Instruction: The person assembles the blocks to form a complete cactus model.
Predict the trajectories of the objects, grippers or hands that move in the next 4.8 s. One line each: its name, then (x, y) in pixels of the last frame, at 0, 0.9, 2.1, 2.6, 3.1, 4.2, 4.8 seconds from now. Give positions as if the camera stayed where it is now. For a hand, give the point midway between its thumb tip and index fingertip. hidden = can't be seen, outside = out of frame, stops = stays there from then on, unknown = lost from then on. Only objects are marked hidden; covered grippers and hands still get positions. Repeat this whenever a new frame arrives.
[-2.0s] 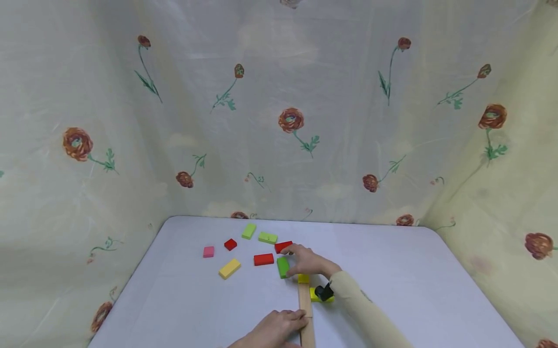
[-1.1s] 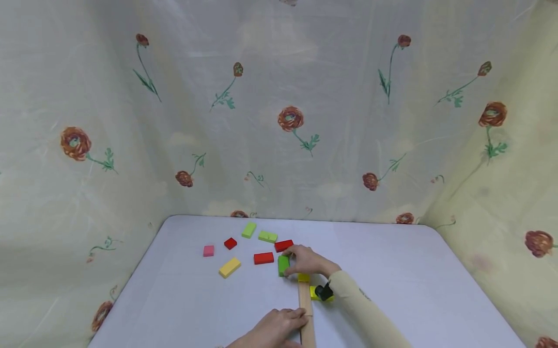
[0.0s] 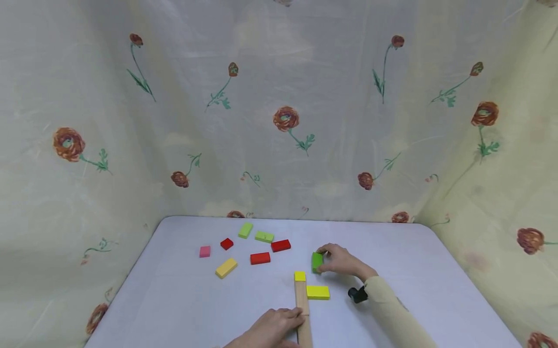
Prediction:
green rectangular block: (317, 262) (326, 271) (326, 277) stops
right hand: (319, 256) (328, 264) (328, 269) (326, 257) (310, 245) (287, 240) (287, 241)

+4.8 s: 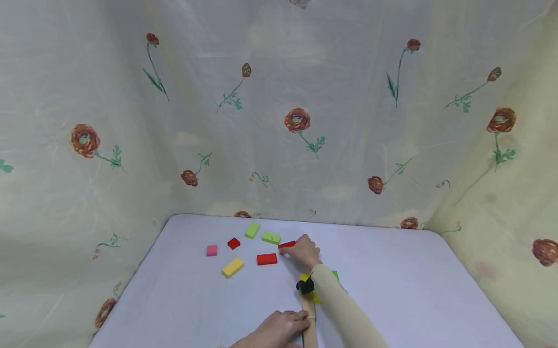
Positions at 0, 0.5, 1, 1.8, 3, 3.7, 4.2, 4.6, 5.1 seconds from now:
red rectangular block: (287, 246) (294, 249) (314, 251) (329, 257) (331, 262) stops
right hand: (294, 243) (301, 244) (319, 246) (333, 251) (335, 255) (338, 248) (338, 258) (335, 262) (336, 262)

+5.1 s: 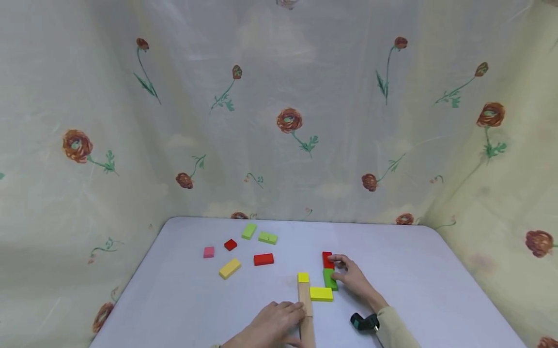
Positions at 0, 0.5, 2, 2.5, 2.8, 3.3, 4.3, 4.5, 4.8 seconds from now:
red rectangular block: (263, 259) (263, 259) (262, 256) (262, 257) (264, 256) (286, 256) (301, 262) stops
left hand: (311, 320) (276, 260) (270, 247) (270, 251) (272, 251) (292, 251) (307, 255) stops

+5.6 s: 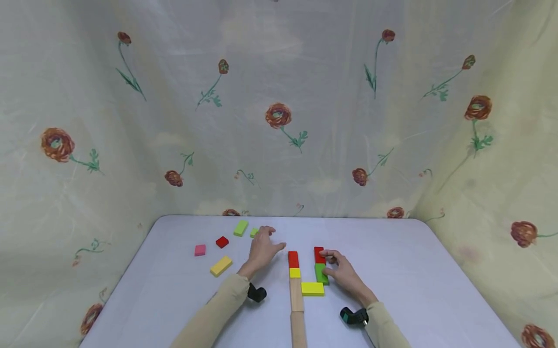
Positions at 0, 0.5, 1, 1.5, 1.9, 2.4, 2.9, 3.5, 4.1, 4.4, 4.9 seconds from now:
light green rectangular block: (255, 233) (255, 233) (261, 234) (263, 234) (266, 234) (272, 235) (283, 237) (291, 242) stops
left hand: (287, 234) (269, 231) (267, 231) (268, 230) (270, 230) (275, 229) (287, 232) (293, 235) stops

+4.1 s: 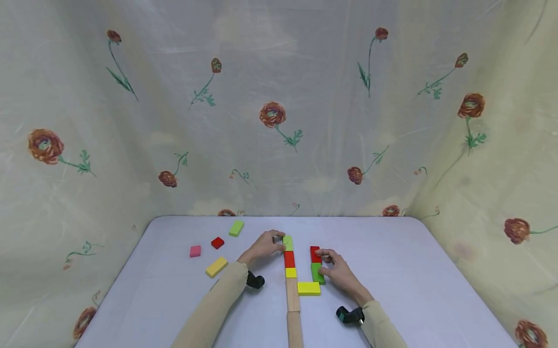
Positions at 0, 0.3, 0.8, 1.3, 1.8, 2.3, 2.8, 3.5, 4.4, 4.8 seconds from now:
small red square block: (217, 243) (217, 243) (217, 243) (217, 243) (217, 243) (217, 243) (218, 241) (222, 242) (261, 240) (270, 237)
left hand: (291, 237) (291, 238) (291, 237) (285, 233) (257, 228) (232, 233) (227, 237) (229, 237) (266, 234) (275, 229)

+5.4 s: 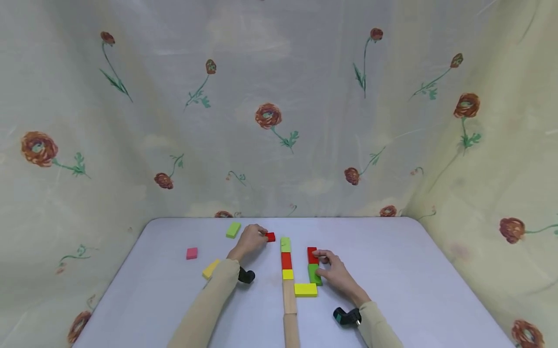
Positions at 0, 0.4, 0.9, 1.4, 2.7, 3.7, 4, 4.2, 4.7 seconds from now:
small red square block: (271, 237) (273, 235) (279, 233) (284, 233) stops
left hand: (275, 232) (277, 231) (283, 228) (287, 228) (289, 229) (254, 219) (246, 222) (244, 225) (242, 226)

